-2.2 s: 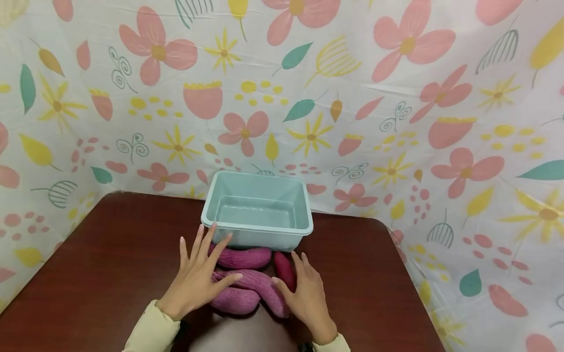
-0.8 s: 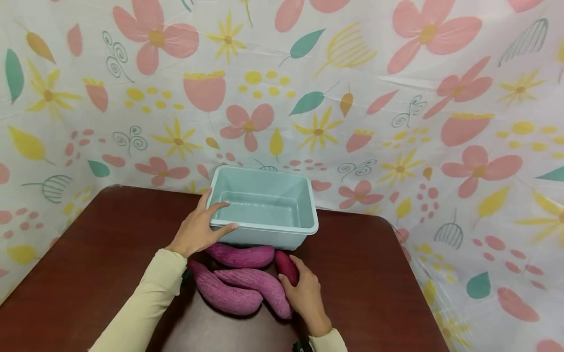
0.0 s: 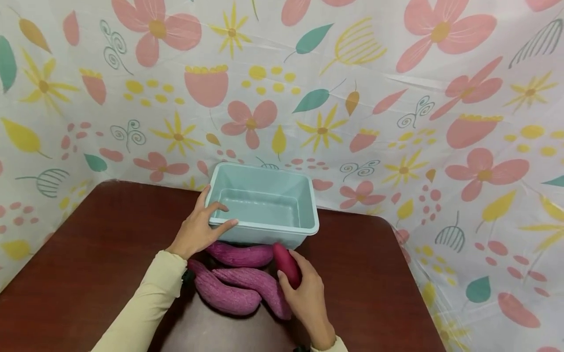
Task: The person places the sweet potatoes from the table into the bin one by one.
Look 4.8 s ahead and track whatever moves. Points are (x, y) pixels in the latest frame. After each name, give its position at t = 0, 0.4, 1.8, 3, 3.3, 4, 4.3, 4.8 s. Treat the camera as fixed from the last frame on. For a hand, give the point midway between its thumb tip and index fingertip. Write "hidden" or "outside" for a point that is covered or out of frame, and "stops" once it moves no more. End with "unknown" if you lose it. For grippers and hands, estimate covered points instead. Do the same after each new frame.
small dark red sweet potato: (286, 265) (286, 259) (290, 215) (274, 218) (263, 214) stops
right hand: (293, 261) (292, 256) (297, 213) (283, 203) (284, 217) (279, 246) (278, 259) (278, 281)

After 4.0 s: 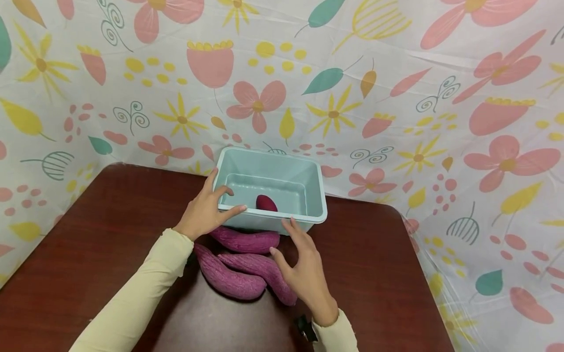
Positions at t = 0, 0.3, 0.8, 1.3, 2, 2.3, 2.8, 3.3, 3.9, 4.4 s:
long curved light purple sweet potato: (265, 267) (265, 267) (264, 267) (264, 266) (268, 267) (272, 266) (278, 258) (282, 244) (279, 217) (280, 192)
right hand: (286, 236) (285, 249) (284, 271) (287, 280) (292, 279) (295, 278) (305, 273) (311, 261) (308, 232) (307, 207)

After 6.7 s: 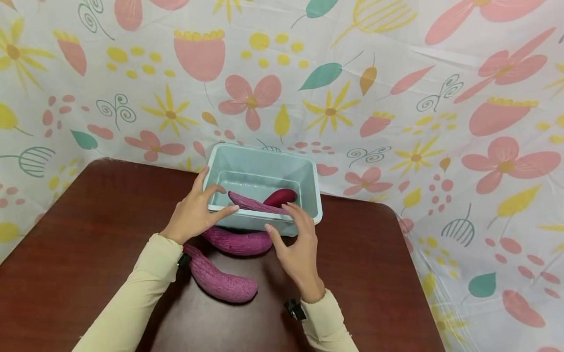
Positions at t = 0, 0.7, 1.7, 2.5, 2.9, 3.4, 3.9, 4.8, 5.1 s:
thick light purple sweet potato: (219, 284) (219, 284) (219, 284) (216, 281) (217, 279) (217, 275) (220, 271) (237, 265) (245, 265)
right hand: (283, 216) (268, 247) (247, 277) (240, 287) (240, 285) (242, 283) (246, 279) (264, 274) (271, 276)

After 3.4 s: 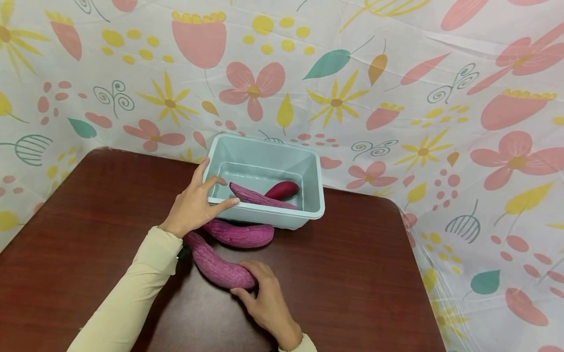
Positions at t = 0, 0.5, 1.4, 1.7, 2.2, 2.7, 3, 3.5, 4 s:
thick light purple sweet potato: (218, 269) (221, 266) (238, 260) (246, 260) (259, 262) (264, 263) (265, 260) (267, 257) (272, 229)
right hand: (243, 277) (247, 273) (265, 269) (272, 272) (286, 274) (295, 276) (298, 275) (302, 273) (306, 246)

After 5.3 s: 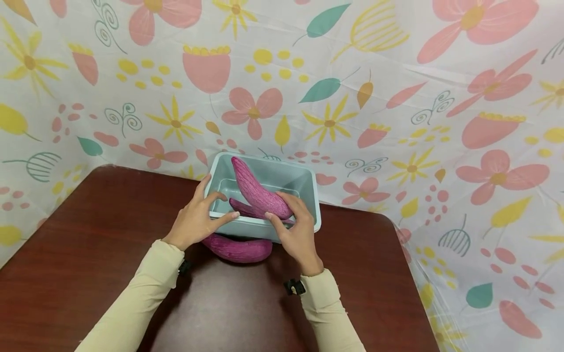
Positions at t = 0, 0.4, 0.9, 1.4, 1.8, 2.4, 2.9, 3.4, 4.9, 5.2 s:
thick light purple sweet potato: (257, 194) (263, 192) (269, 202) stops
right hand: (279, 203) (282, 197) (282, 202) (284, 220) (278, 231) (255, 250) (250, 250) (247, 255) (245, 262) (248, 260)

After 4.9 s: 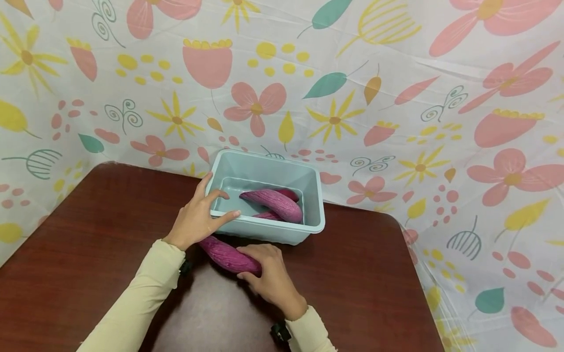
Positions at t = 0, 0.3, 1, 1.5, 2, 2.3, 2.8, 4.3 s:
magenta purple sweet potato: (229, 258) (232, 255) (249, 253) (263, 254) (279, 257) (284, 255) (283, 242) (259, 204)
right hand: (247, 262) (249, 260) (267, 260) (284, 264) (300, 268) (305, 267) (304, 254) (277, 198)

